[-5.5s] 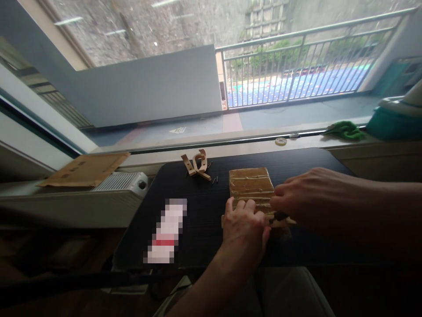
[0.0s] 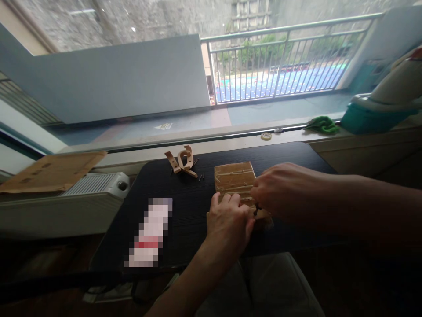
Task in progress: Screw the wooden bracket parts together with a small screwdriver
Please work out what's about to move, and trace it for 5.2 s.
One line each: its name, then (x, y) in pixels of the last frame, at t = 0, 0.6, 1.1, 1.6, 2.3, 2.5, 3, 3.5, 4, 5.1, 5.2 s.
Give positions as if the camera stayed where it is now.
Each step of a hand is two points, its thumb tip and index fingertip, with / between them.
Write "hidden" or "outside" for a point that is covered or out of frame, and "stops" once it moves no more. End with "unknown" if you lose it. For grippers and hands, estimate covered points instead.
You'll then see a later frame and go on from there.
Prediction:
taped cardboard box: (237, 188) (240, 194) (239, 193) (239, 193) (235, 200) (234, 199) (262, 237) (266, 240) (265, 237) (267, 240) (267, 240)
curved wooden bracket: (253, 215) (240, 213) (237, 211) (238, 212) (259, 197) (258, 196) (242, 194) (240, 196) stops
small black-handled screwdriver: (258, 206) (294, 198) (276, 207) (277, 211) (267, 174) (280, 180) (262, 184) (242, 189) (236, 186) (232, 192) (232, 191)
left hand: (252, 219)/(247, 218) (224, 223)/(207, 196) (232, 228)/(225, 196) (231, 227)/(225, 196) (225, 187)/(224, 173) (241, 184)/(231, 172) (230, 210)/(217, 196) (238, 205)/(234, 196) (238, 203)/(233, 196) (238, 204)/(232, 201) (238, 204)/(232, 201)
right hand: (268, 205)/(273, 216) (294, 203)/(284, 197) (267, 216)/(259, 202) (267, 218)/(260, 203) (264, 182)/(261, 167) (284, 188)/(276, 177) (269, 186)/(263, 189) (251, 186)/(250, 192) (240, 186)/(243, 189) (244, 188)/(246, 194) (240, 189)/(242, 193)

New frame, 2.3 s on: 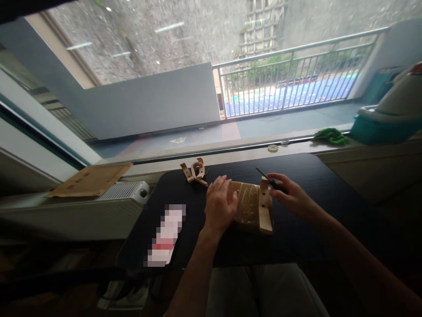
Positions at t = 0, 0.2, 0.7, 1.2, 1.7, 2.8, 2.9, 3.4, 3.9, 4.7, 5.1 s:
taped cardboard box: (243, 207) (242, 207) (269, 244) (273, 247) (271, 243) (273, 246) (273, 247) (273, 246) (268, 236) (260, 222) (260, 223)
curved wooden bracket: (265, 205) (265, 204) (249, 202) (247, 204) (245, 204) (246, 205) (246, 205) (248, 204) (249, 203) (245, 207) (245, 208)
small black-handled screwdriver: (272, 183) (285, 189) (267, 192) (248, 196) (243, 193) (238, 198) (239, 197) (241, 193) (254, 185) (246, 184) (245, 186)
left hand: (234, 195)/(232, 182) (248, 192)/(240, 181) (238, 216)/(226, 203) (246, 211)/(242, 203) (245, 210)/(241, 203) (245, 211)/(240, 208) (245, 211)/(240, 208) (245, 211)/(241, 207) (244, 212)/(241, 206) (243, 216)/(242, 205) (243, 216)/(241, 205)
right hand: (270, 190)/(267, 177) (288, 197)/(281, 186) (273, 193)/(269, 197) (256, 193)/(256, 199) (247, 193)/(250, 196) (249, 194)/(251, 200) (246, 195)/(248, 200) (249, 190)/(249, 197) (253, 186)/(256, 186) (244, 184)/(247, 186) (244, 186)/(247, 187)

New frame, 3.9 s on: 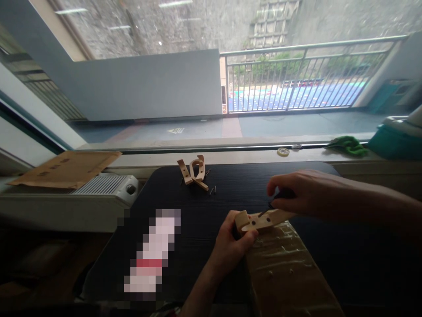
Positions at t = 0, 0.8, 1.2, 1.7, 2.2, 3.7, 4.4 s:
taped cardboard box: (287, 270) (275, 247) (275, 249) (277, 250) (283, 260) (294, 280) (294, 283)
small black-handled screwdriver: (274, 203) (265, 200) (263, 202) (260, 200) (258, 208) (257, 206) (263, 210)
right hand: (274, 204)/(276, 202) (262, 200)/(267, 204) (261, 201)/(265, 205) (253, 197)/(262, 201) (273, 208)/(276, 216) (258, 212)/(263, 206) (269, 215)/(270, 208)

